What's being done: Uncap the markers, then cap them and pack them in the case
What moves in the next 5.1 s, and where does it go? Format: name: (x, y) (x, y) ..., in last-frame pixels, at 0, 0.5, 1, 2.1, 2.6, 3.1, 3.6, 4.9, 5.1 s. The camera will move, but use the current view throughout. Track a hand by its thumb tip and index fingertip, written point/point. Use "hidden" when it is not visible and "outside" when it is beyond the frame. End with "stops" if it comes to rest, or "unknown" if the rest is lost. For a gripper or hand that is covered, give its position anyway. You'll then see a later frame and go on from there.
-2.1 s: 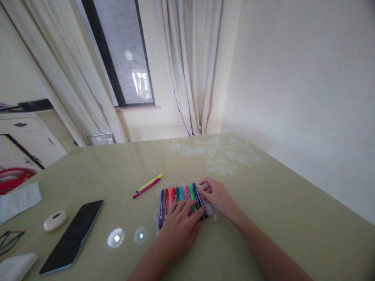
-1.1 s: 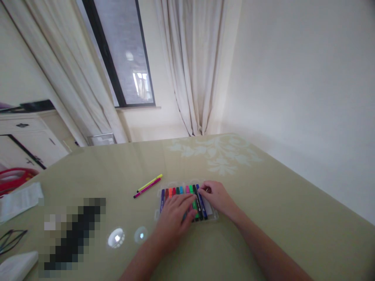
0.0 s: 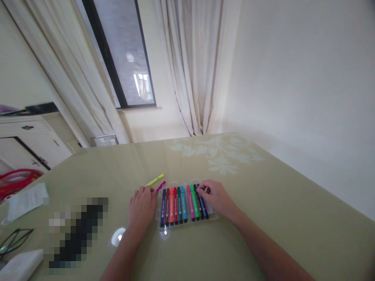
yellow marker: (153, 182) (153, 182) (153, 182) (153, 182) (154, 180) (173, 180) (206, 188) (205, 197) (199, 191)
magenta marker: (157, 189) (179, 190) (207, 184) (201, 199) (202, 202) (202, 202) (202, 202) (201, 197) (195, 193)
dark blue marker: (203, 202) (203, 202) (203, 202) (203, 202) (203, 202) (203, 202) (203, 202) (198, 206) (195, 205)
navy and brown marker pair: (165, 208) (165, 208) (165, 208) (165, 208) (165, 208) (165, 208) (165, 208) (161, 202) (168, 194)
dark green and light blue marker pair: (182, 205) (182, 205) (182, 205) (182, 205) (182, 205) (182, 205) (182, 205) (176, 200) (178, 199)
pink and bright green marker pair: (193, 203) (193, 203) (193, 203) (193, 203) (193, 203) (193, 203) (193, 203) (187, 199) (186, 199)
left hand: (152, 191)/(152, 193) (177, 193)/(176, 193) (201, 223)/(203, 204) (198, 223)/(207, 210) (160, 188)/(164, 181) (167, 187)/(167, 186) (201, 221)/(203, 201) (159, 182)/(158, 185) (160, 183)/(165, 178)
right hand: (198, 190)/(198, 194) (192, 190)/(192, 195) (204, 174)/(205, 179) (201, 192)/(200, 191) (201, 191)/(200, 193) (195, 184)/(197, 196) (202, 176)/(201, 179) (203, 180)/(202, 185) (199, 177)/(197, 179)

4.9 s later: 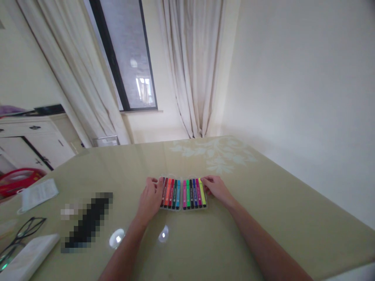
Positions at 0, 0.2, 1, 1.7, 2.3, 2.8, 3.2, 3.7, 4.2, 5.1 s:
clear plastic marker case: (182, 194) (183, 191) (186, 184) (184, 183) (184, 183) (185, 186) (185, 185) (183, 185) (198, 191) (234, 173)
yellow marker: (202, 192) (196, 186) (184, 190) (189, 183) (189, 183) (187, 187) (186, 187) (184, 185) hidden hidden
navy and brown marker pair: (163, 192) (171, 184) hidden hidden hidden hidden hidden hidden hidden hidden
left hand: (161, 178)/(159, 182) (162, 178)/(166, 175) (189, 193)/(188, 183) (189, 192)/(191, 184) (189, 192)/(192, 182) (190, 192)/(191, 182) (190, 192)/(191, 182) (188, 193)/(189, 182) (197, 215)/(195, 186) (183, 192)/(184, 198)
right hand: (201, 178)/(200, 183) (198, 174)/(195, 177) (193, 187)/(185, 180) (189, 192)/(180, 186) (189, 193)/(180, 187) (197, 184)/(193, 173) (197, 180)/(193, 176) (195, 179)/(190, 174) (203, 176)/(204, 173) (224, 174)/(221, 166)

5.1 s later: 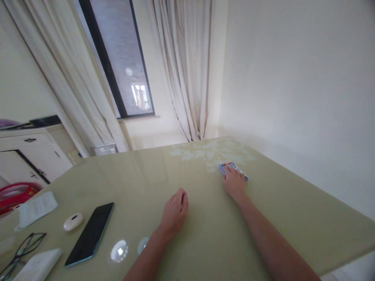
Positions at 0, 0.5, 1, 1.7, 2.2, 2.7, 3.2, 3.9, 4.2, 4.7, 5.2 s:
clear plastic marker case: (234, 173) (233, 172) (233, 172) (231, 171) (180, 192) (188, 185) (186, 190) (187, 193) (186, 195) (188, 197) (190, 198)
yellow marker: hidden hidden hidden hidden hidden (189, 186) (187, 192) (188, 195) (187, 196) (189, 197) (203, 196)
left hand: (186, 196)/(187, 201) (189, 207)/(190, 211) (189, 210)/(187, 218) (188, 204)/(185, 214) (190, 202)/(180, 187) (182, 194)/(186, 184) (185, 196)/(186, 185) (186, 199)/(189, 187) (186, 199)/(189, 188) (187, 200)/(191, 189) (176, 187)/(177, 180)
right hand: (225, 175)/(221, 167) (191, 203)/(180, 200) (191, 202)/(184, 202) (225, 171)/(230, 169) (195, 186)/(194, 184) (194, 182)/(195, 176) (193, 186)/(195, 176) (197, 181)/(192, 176) (197, 182)/(191, 178) (198, 180)/(192, 179) (201, 178)/(200, 171)

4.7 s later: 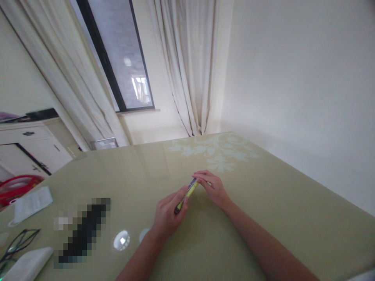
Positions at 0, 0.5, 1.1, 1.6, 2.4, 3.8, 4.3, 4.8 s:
clear plastic marker case: (186, 195) (189, 196) (201, 189) (219, 193) (215, 194) stops
yellow marker: (187, 195) (202, 194) (221, 187) (237, 190) stops
magenta marker: hidden (199, 194) (217, 188) (234, 191) stops
dark blue marker: hidden (196, 195) (213, 189) (230, 192) stops
navy and brown marker pair: hidden (178, 188) (181, 189) (194, 191) (202, 199) (160, 182) (155, 185) (151, 186)
orange and red marker pair: hidden (180, 194) (188, 189) (205, 209) (201, 195) stops
dark green and light blue marker pair: hidden (182, 198) (195, 190) (200, 193) (211, 198) stops
pink and bright green marker pair: hidden (189, 198) (204, 189) (221, 188) hidden (220, 193) stops
left hand: (185, 199)/(189, 187) (173, 185)/(175, 177) (186, 199)/(185, 191) (202, 220)/(206, 208) (200, 217)/(195, 189) (159, 188)/(159, 182) (154, 190)/(152, 185) (151, 190)/(150, 186)
right hand: (197, 178)/(191, 176) (201, 176)/(200, 167) (217, 171)/(214, 166) (198, 186)/(191, 187) (199, 173)/(205, 183) unknown

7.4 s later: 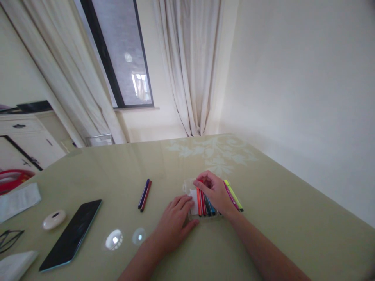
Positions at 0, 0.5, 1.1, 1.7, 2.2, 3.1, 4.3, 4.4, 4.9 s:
orange and red marker pair: (201, 201) (198, 196) (174, 185) (157, 187) (151, 192) stops
dark green and light blue marker pair: (210, 206) (210, 206) (210, 206) (210, 206) (209, 202) (191, 200) (161, 188) (158, 187) (157, 193)
pink and bright green marker pair: (217, 197) (217, 197) (217, 197) (217, 197) (217, 197) (217, 197) (217, 197) (216, 198) (218, 206)
left hand: (196, 220)/(197, 203) (196, 221)/(196, 200) (167, 195)/(171, 181) (153, 195)/(157, 186) (196, 220)/(196, 202) (188, 207)/(188, 193) (157, 191)/(152, 182) (155, 192)/(151, 182) (178, 202)/(176, 186)
right hand: (195, 181)/(197, 182) (198, 177)/(198, 179) (205, 171)/(199, 175) (199, 182)/(200, 187) (198, 180)/(200, 185) (187, 186)/(188, 196) (213, 171)/(212, 181) (210, 173)/(210, 184) (203, 179)/(207, 184)

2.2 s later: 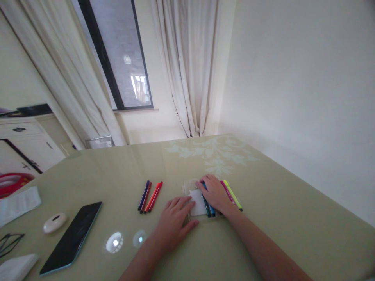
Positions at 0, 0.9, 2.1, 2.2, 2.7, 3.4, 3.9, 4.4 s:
dark green and light blue marker pair: (208, 202) (190, 201) (160, 189) (158, 189) (157, 194) stops
pink and bright green marker pair: hidden (217, 197) (217, 197) (216, 198) (218, 206) (219, 199) (200, 206) (169, 190)
left hand: (196, 221)/(196, 203) (188, 208)/(188, 194) (157, 193)/(152, 183) (155, 193)/(151, 183) (178, 203)/(176, 187) (194, 218)/(195, 202) (199, 221)/(195, 193) (165, 198)/(167, 187)
right hand: (198, 181)/(200, 186) (187, 187)/(189, 197) (213, 171)/(212, 182) (209, 174)/(210, 184) (203, 179)/(207, 184) (209, 172)/(214, 181) (202, 175)/(207, 188) (212, 169)/(209, 178)

